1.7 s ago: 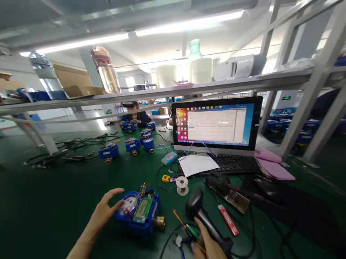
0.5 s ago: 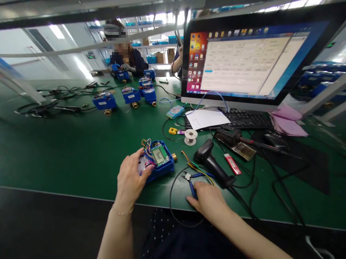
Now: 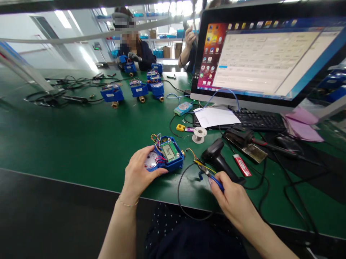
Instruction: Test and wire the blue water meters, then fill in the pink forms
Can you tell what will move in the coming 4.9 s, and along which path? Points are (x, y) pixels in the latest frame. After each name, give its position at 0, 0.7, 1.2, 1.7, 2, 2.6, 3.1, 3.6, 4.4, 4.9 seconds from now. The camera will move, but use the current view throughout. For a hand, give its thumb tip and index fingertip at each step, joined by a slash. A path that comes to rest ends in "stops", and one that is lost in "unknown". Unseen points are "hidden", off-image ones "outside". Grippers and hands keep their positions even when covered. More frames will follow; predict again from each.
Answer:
blue-handled wire cutters: (210, 177) (201, 174) (182, 158) (181, 157) (182, 157) (183, 155) (181, 156) (184, 156) stops
left hand: (166, 169)/(154, 148) (161, 167)/(157, 150) (162, 166)/(157, 149) (161, 166)/(157, 150) (161, 166)/(157, 150) (161, 166)/(157, 150) (161, 166)/(157, 150) (161, 167)/(158, 151) (161, 166)/(163, 151) (161, 165)/(163, 151)
right hand: (210, 180)/(214, 186) (201, 178)/(204, 159) (187, 162)/(184, 150) (185, 163)/(184, 149) (188, 159)/(183, 149) (188, 155)/(182, 149) (189, 149)/(185, 148) (191, 156)/(183, 151) (194, 153)/(186, 150) (190, 155)/(183, 149)

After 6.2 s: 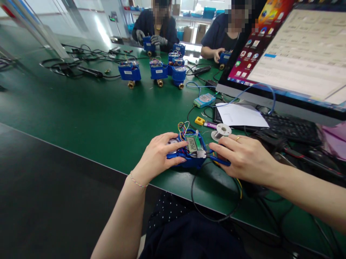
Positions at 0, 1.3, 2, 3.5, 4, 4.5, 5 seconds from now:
open blue water meter: (187, 150) (186, 150) (186, 150) (187, 151) (186, 152) (185, 152) (182, 155)
blue-handled wire cutters: (213, 158) (214, 162) (212, 164) (212, 172) (211, 177) (212, 189) (217, 203)
right hand: (217, 156)/(211, 148) (220, 163)/(214, 150) (221, 165)/(212, 153) (214, 175)/(213, 159) (214, 181)/(213, 166) (208, 195)/(202, 185) (221, 201)/(214, 187)

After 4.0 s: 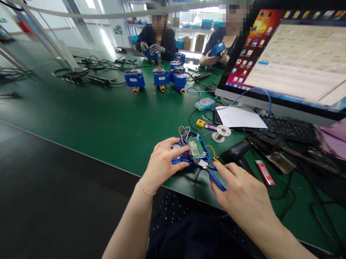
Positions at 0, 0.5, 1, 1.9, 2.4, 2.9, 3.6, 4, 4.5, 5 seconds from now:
open blue water meter: (189, 152) (188, 152) (185, 154) (182, 153) (182, 153) (183, 153) (181, 148) (182, 156) (185, 161) (191, 162)
blue-handled wire cutters: (212, 173) (213, 183) (218, 196) (191, 204) (221, 196) (221, 195) (223, 188) (225, 183) (226, 184) (228, 185)
right hand: (215, 176)/(214, 163) (210, 188)/(205, 180) (223, 194)/(216, 181) (198, 203)/(190, 190) (226, 197)/(222, 185) (225, 197)/(222, 184) unknown

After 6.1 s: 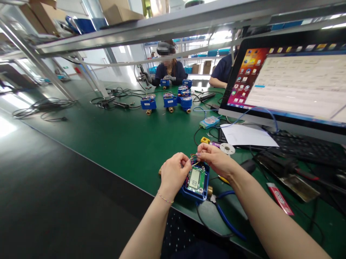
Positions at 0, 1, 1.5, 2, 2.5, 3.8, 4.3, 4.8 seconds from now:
open blue water meter: (192, 179) (190, 183) (186, 185) (185, 186) (190, 198) (192, 190) stops
red lighter: (280, 199) (280, 199) (280, 199) (288, 186) (220, 235) (199, 223) (200, 223) (202, 225)
left hand: (187, 162)/(187, 166) (188, 168)/(187, 174) (189, 178)/(185, 183) (184, 186)/(178, 174) (188, 203)/(176, 186) (192, 199)/(178, 182) stops
right hand: (195, 156)/(199, 153) (212, 153)/(208, 148) (284, 194)/(282, 197) (280, 192)/(281, 195) (218, 221)/(211, 251) (198, 207)/(203, 243) (198, 208)/(204, 245) (200, 208)/(206, 245)

